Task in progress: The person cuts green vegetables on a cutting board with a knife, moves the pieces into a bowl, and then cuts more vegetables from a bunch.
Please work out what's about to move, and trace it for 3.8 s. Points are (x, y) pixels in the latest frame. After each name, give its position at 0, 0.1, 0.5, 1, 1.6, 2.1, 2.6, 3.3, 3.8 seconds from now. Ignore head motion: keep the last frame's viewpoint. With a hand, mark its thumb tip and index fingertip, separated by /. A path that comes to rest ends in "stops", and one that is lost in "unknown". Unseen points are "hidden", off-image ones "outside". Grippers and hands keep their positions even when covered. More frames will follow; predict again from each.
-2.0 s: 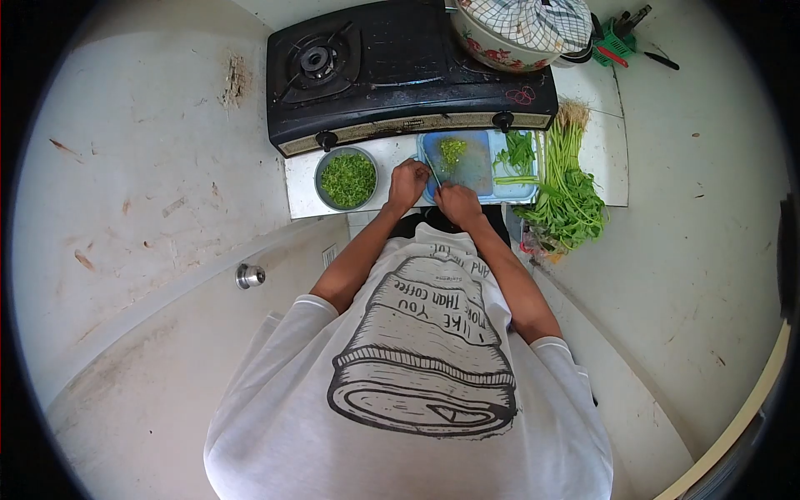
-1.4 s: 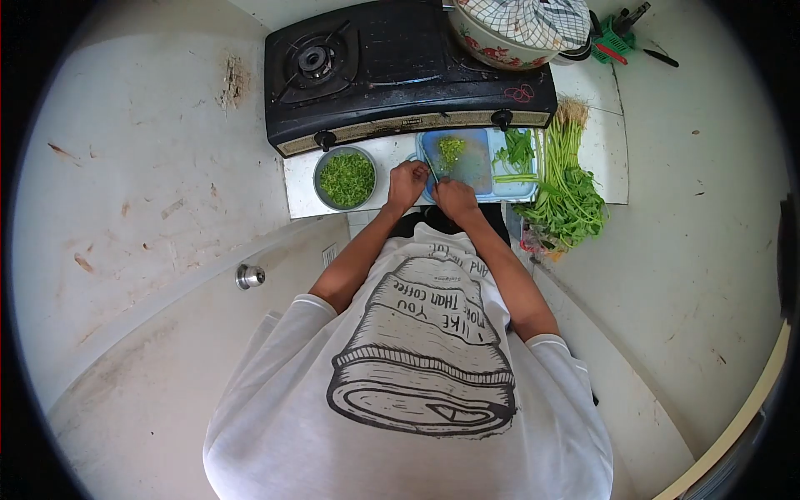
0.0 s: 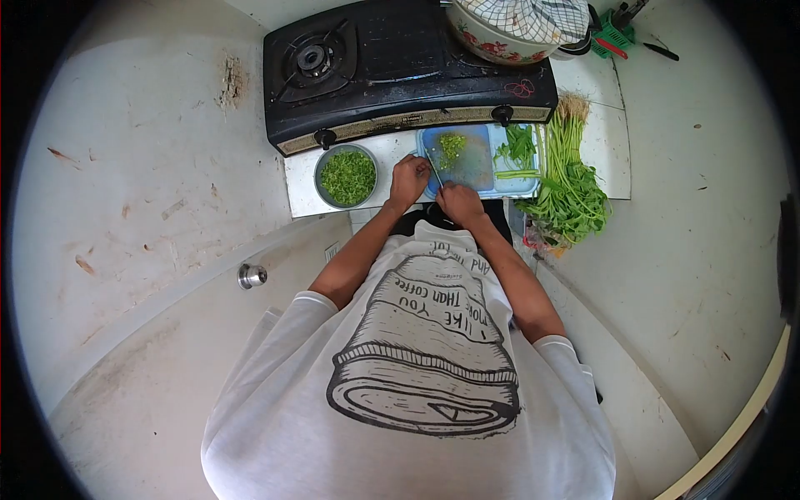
kitchen knife with red handle: (436, 175) (436, 174) (435, 173) (439, 169) (437, 176) (435, 172) (446, 178) (450, 172) (469, 172)
left hand: (426, 171)/(428, 166) (426, 170)/(428, 165) (426, 170)/(427, 166) (427, 171)/(428, 168) (427, 171)/(428, 168) (428, 170)/(428, 167) (427, 171)/(429, 168) (424, 173)/(426, 160) (452, 188)/(473, 164)
right hand: (439, 190)/(449, 195) (438, 191)/(449, 195) (436, 189)/(447, 194) (439, 186)/(450, 192) (437, 190)/(448, 195) (438, 190)/(448, 195) (447, 195)/(458, 198) (454, 188)/(465, 187) (469, 189)/(483, 177)

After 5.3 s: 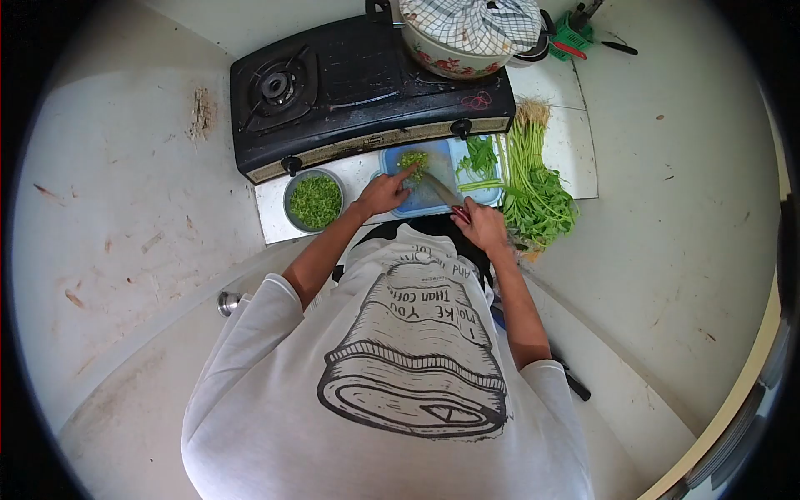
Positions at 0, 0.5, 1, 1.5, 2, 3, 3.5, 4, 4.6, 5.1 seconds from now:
kitchen knife with red handle: (446, 195) (432, 200) (427, 175) (424, 176) (414, 177) (442, 186) (448, 184) (437, 174) (431, 163) (443, 165)
left hand: (407, 193)/(416, 163) (384, 199)/(382, 175) (382, 204)/(379, 184) (381, 202)/(381, 185) (381, 194)/(379, 176) (392, 174)/(399, 166) (384, 183)/(390, 173) (379, 182)/(385, 172) (397, 186)/(391, 162) (434, 193)/(437, 168)
right hand: (455, 218)/(468, 209) (450, 208)/(456, 199) (442, 182)/(448, 174) (434, 185)/(442, 179) (424, 186)/(431, 180) (454, 201)/(461, 197) (463, 191)/(468, 185) (452, 179)/(455, 171) (445, 173)/(453, 174) (456, 176)/(458, 185)

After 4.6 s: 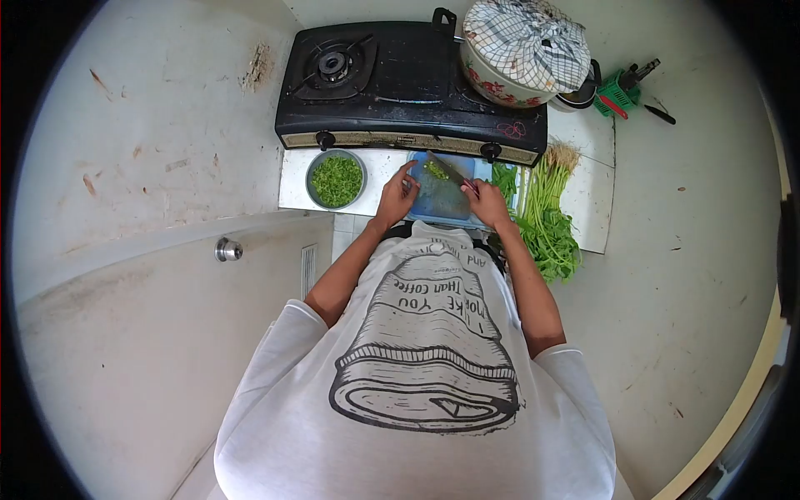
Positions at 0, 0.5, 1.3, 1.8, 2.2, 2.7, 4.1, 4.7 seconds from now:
kitchen knife with red handle: (454, 175) (465, 180) (519, 209) (534, 240) (524, 253) (505, 229) (461, 207) (451, 203)
bundle of trimmed green stalks: (496, 210) (496, 210) (496, 210) (511, 212) (510, 215) (478, 194) (432, 192) (428, 192)
left hand: (416, 188)/(417, 164) (448, 203)/(457, 180) (473, 208)/(477, 197) (491, 218)/(500, 208) (491, 215)/(499, 209) (467, 203)/(473, 192) (425, 199)/(426, 186) (421, 200)/(423, 186)
right hand: (464, 188)/(472, 191) (473, 194)/(473, 204) (525, 230)/(520, 236) (530, 257)/(522, 262) (517, 269)/(508, 275) (503, 246)/(498, 252) (470, 223)/(476, 220) (460, 221)/(466, 217)

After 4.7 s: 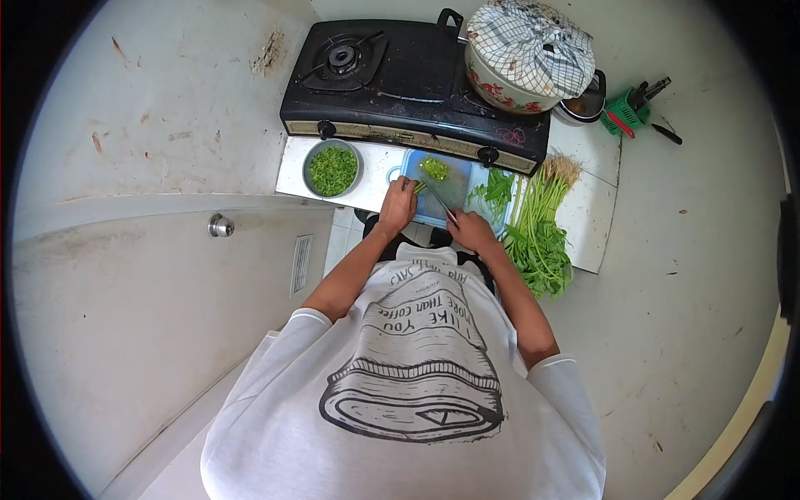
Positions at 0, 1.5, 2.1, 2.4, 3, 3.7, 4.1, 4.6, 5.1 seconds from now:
right hand: (449, 223)/(457, 220) (434, 208)/(446, 210) (438, 209)/(449, 213) (437, 210)/(448, 214) (439, 211)/(448, 216) (440, 217)/(450, 219) (438, 217)/(448, 221) (437, 215)/(446, 221) (435, 211)/(444, 216)

